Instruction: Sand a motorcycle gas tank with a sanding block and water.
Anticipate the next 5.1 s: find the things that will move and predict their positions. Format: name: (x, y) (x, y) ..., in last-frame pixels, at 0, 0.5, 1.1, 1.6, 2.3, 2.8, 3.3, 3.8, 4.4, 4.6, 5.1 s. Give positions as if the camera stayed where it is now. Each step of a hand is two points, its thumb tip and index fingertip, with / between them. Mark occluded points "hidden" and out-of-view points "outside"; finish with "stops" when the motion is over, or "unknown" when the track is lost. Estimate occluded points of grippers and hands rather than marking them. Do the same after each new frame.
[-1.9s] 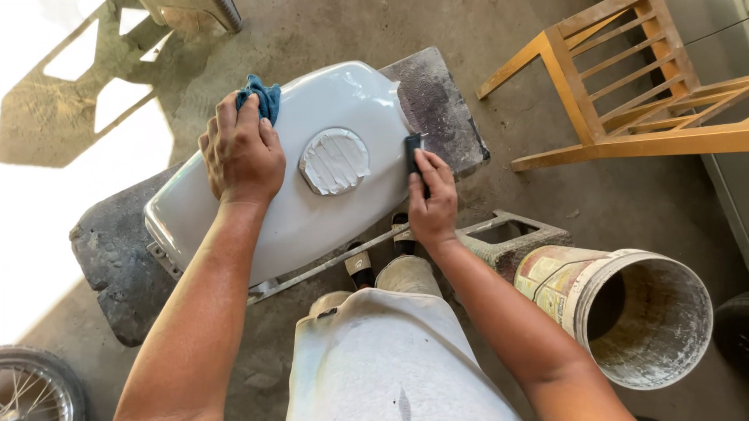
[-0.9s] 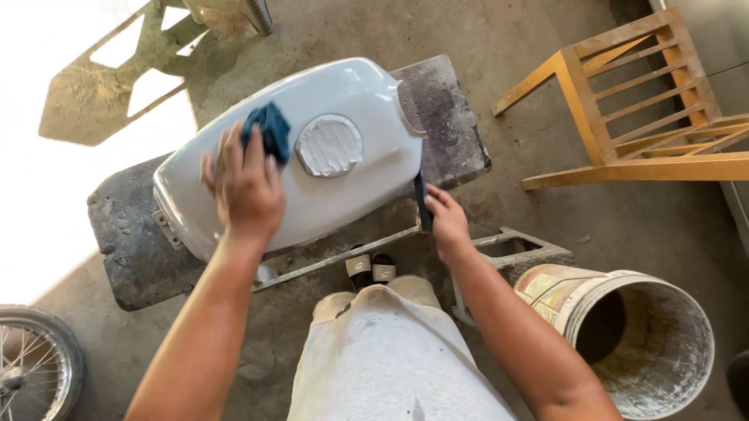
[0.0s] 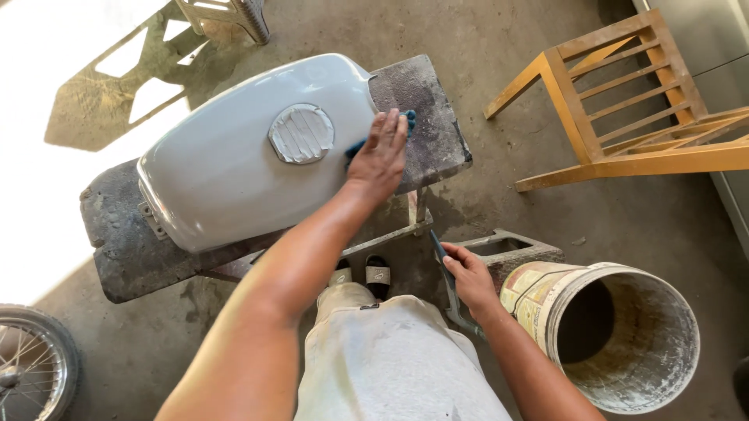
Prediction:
blue cloth rag: (380, 136) (308, 193) (221, 81) (198, 80) (180, 108) (176, 110) (177, 116) (178, 112) (222, 103) (232, 94) (235, 95)
dark sanding block: (441, 255) (440, 241) (377, 196) (286, 210) (229, 160) (210, 137) (235, 96) (250, 170) (346, 179) (347, 170) (345, 170)
left hand: (396, 155)/(400, 128) (300, 227)/(301, 197) (235, 124)/(235, 93) (215, 111)/(223, 87) (186, 132)/(185, 106) (174, 125)/(177, 103) (166, 126)/(173, 107) (170, 128)/(177, 109) (229, 150)/(237, 120) (242, 152)/(252, 122) (241, 147)/(252, 120)
right hand: (446, 258)/(439, 246) (445, 243)/(439, 232) (375, 201)/(389, 181) (284, 231)/(290, 206) (231, 190)/(226, 158) (221, 166)/(209, 137) (239, 121)/(233, 98) (265, 202)/(245, 175) (338, 197)/(350, 175) (337, 190)/(350, 164) (337, 191)/(346, 162)

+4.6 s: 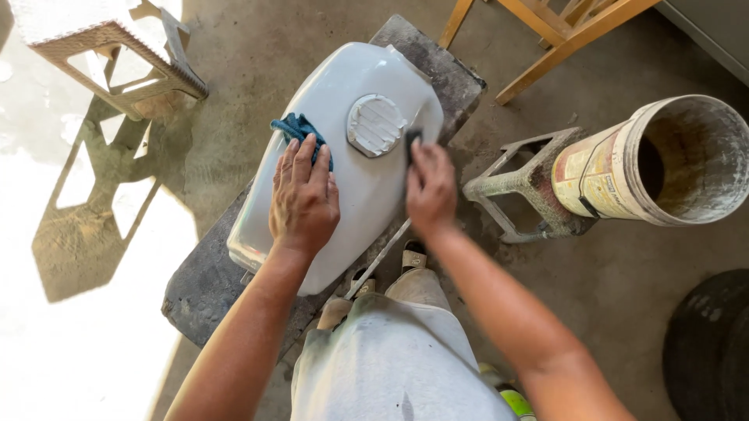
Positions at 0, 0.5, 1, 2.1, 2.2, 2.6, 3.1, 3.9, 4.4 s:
blue cloth rag: (298, 133) (302, 133) (303, 132) (329, 58) (347, 44) (420, 144) (392, 132) (322, 272) (356, 291)
dark sanding block: (413, 149) (416, 147) (415, 149) (424, 193) (438, 212) (456, 218) (477, 234) (440, 283) (454, 315)
left hand: (332, 180)/(326, 149) (330, 175)/(326, 146) (331, 178)/(326, 148) (350, 80)/(347, 62) (374, 65)/(371, 48) (420, 194)/(413, 176) (424, 146)/(419, 129) (317, 312)/(319, 289) (342, 315)/(355, 299)
right hand: (413, 171)/(414, 142) (417, 170)/(416, 139) (412, 168)/(412, 139) (427, 210)/(428, 191) (440, 224)/(441, 205) (462, 229)/(458, 213) (484, 244)/(478, 230) (446, 287)/(438, 273) (469, 317)/(457, 300)

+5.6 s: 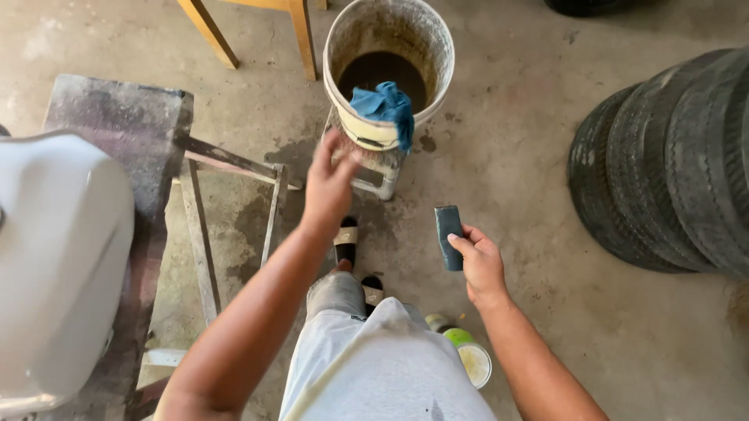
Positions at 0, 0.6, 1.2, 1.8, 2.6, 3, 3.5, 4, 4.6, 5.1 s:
blue cloth rag: (385, 108) (385, 82) (388, 76) (394, 45) (392, 43) (407, 34) (351, 71) (210, 195) (133, 335) (165, 283)
dark sanding block: (449, 236) (381, 151) (366, 104) (364, 99) (409, 89) (408, 78) (350, 117) (243, 285) (250, 390) (250, 392)
left hand: (356, 155)/(339, 130) (378, 162)/(381, 157) (369, 108)/(363, 100) (369, 101)/(355, 95) (403, 79)/(391, 68) (413, 82)/(400, 71) (357, 120)/(342, 111) (250, 285)/(230, 285) (252, 389)/(242, 391) (253, 391)/(242, 393)
right hand: (453, 236)/(450, 226) (384, 156)/(383, 152) (389, 103)/(384, 81) (414, 61)/(400, 60) (396, 24)/(391, 39) (397, 28)/(398, 41) (344, 73)/(340, 68) (205, 177)/(202, 182) (120, 317)/(122, 321) (152, 265)/(151, 272)

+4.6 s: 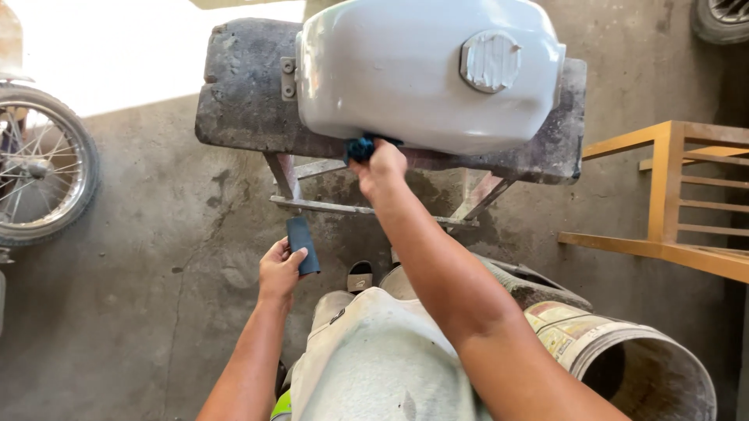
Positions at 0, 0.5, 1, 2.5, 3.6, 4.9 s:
blue cloth rag: (363, 149) (397, 153) (393, 151) (356, 143) (346, 179) (376, 59)
dark sanding block: (302, 246) (300, 246) (289, 235) (377, 57) (409, 185) (410, 140)
left hand: (304, 250)/(300, 236) (302, 251)/(299, 237) (289, 238)/(284, 224) (362, 69)/(378, 42) (341, 184)/(366, 166) (377, 79)/(386, 53)
right hand: (377, 132)/(371, 130) (412, 138)/(405, 136) (404, 140)/(401, 134) (363, 138)/(410, 137) (412, 196)/(412, 199) (407, 139)/(402, 140)

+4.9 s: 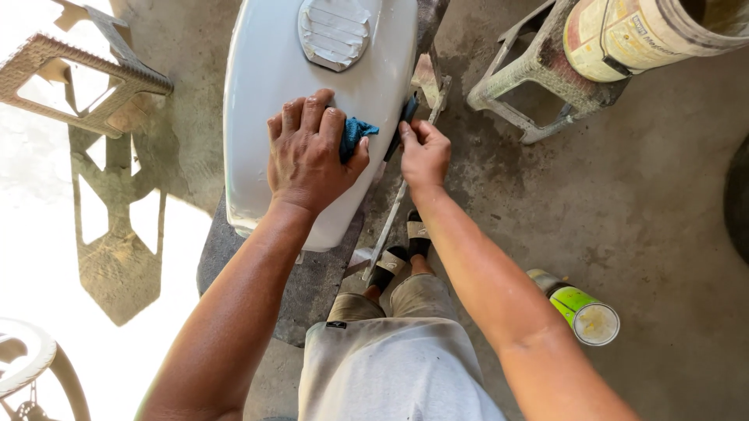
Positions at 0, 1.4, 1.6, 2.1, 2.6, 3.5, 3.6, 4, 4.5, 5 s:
dark sanding block: (403, 125) (385, 171) (409, 111) (404, 131) (392, 163) (392, 159) (389, 163) (387, 170) (405, 136) (409, 120)
right hand: (402, 128)/(399, 134) (387, 174)/(386, 170) (406, 122)/(401, 123) (403, 141)/(402, 149) (397, 159)/(394, 167) (391, 167)/(389, 169) (390, 170)/(390, 170) (390, 167)/(388, 167) (400, 149)/(395, 150) (409, 123)/(406, 124)

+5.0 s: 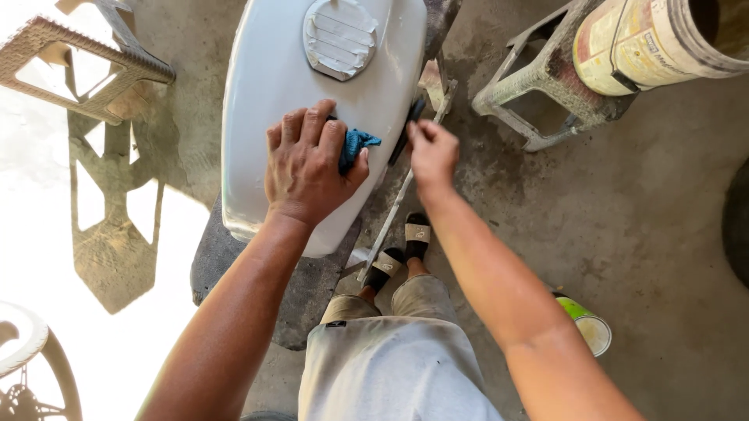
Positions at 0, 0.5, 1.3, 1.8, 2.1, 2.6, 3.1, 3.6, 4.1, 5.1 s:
blue cloth rag: (356, 145) (357, 144) (353, 144) (357, 142) (354, 141) (342, 133) (331, 128) (351, 133) (253, 182) (281, 288)
dark sanding block: (408, 127) (416, 106) (403, 127) (419, 88) (388, 148) (405, 98) (418, 74) (406, 167) (475, 180) (289, 120)
left hand: (360, 152)/(340, 132) (362, 151)/(341, 132) (360, 150)/(340, 131) (362, 150)/(342, 131) (357, 148)/(338, 128) (342, 150)/(328, 122) (335, 147)/(314, 109) (369, 160)/(355, 119) (260, 184)/(228, 168) (282, 293)/(264, 285)
right hand: (408, 131)/(405, 132) (414, 112)/(408, 117) (406, 128)/(406, 134) (416, 97)/(421, 88) (393, 160)/(389, 150) (408, 109)/(409, 89) (417, 87)/(417, 65) (408, 179)/(408, 160) (472, 175)/(467, 159) (295, 132)/(285, 119)

